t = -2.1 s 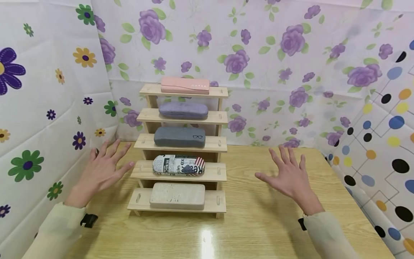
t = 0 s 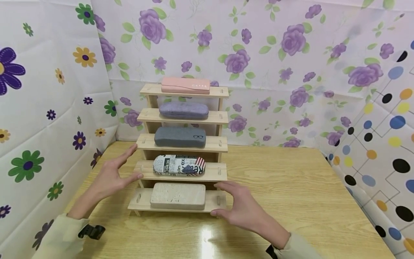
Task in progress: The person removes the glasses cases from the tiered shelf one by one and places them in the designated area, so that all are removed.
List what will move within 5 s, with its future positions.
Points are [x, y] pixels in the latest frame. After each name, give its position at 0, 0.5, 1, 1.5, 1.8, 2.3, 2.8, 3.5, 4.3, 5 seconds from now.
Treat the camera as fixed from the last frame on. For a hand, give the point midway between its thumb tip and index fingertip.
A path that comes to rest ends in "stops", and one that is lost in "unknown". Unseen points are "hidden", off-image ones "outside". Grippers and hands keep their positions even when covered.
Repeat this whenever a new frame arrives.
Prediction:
beige rectangular glasses case: [178, 196] [178, 196] [178, 196] [178, 196] [178, 196] [179, 197] [181, 198] [183, 199] [185, 199] [188, 200]
right hand: [210, 197] [203, 197] [199, 196] [198, 195] [197, 194] [198, 195] stops

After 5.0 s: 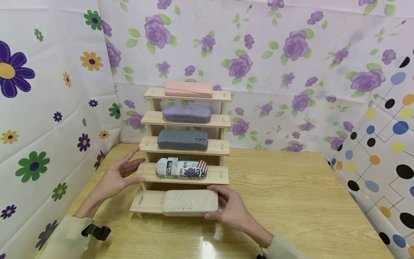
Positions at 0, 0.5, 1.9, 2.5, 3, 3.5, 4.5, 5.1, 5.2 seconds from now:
beige rectangular glasses case: [190, 203] [193, 205] [211, 192] [234, 182] [251, 180] [259, 178] [257, 168] [254, 164] [254, 164]
right hand: [203, 200] [205, 200] [226, 186] [249, 179] [265, 178] [272, 176] [267, 164] [262, 161] [262, 160]

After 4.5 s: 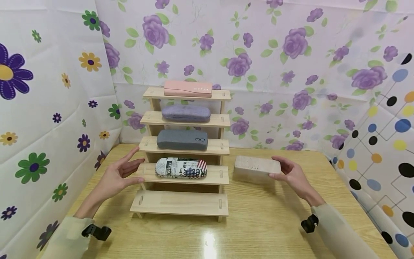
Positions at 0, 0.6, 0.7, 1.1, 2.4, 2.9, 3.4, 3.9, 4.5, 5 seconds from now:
beige rectangular glasses case: [257, 168] [254, 163] [254, 163] [254, 163] [255, 164] [255, 161] stops
right hand: [267, 164] [263, 160] [262, 160] [262, 159] [262, 161] [262, 159] [262, 157] [262, 157] [263, 155] [260, 156]

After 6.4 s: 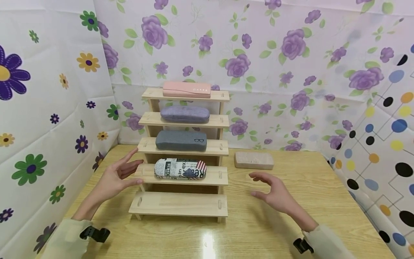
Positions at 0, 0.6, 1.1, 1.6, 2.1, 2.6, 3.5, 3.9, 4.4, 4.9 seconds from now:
right hand: [247, 182] [233, 178] [209, 175] [196, 170] [194, 168] [195, 169] stops

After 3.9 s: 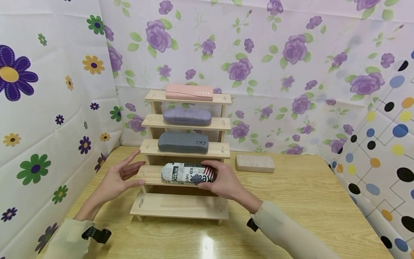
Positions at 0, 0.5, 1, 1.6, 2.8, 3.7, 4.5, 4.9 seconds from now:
newspaper-print glasses case: [188, 173] [189, 174] [189, 174] [191, 175] [199, 175] [214, 179] [241, 180] [256, 179]
right hand: [197, 173] [196, 173] [196, 174] [199, 173] [208, 173] [223, 177] [250, 178] [264, 177]

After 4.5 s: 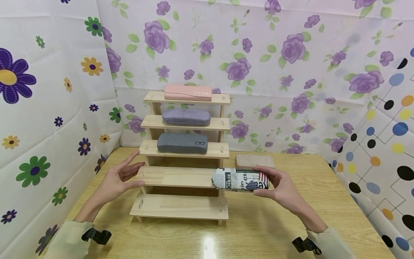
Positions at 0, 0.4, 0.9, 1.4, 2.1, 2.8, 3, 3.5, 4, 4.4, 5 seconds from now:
newspaper-print glasses case: [240, 180] [255, 179] [267, 181] [267, 180] [263, 178] [260, 177] stops
right hand: [249, 177] [264, 177] [275, 178] [273, 177] [268, 176] stops

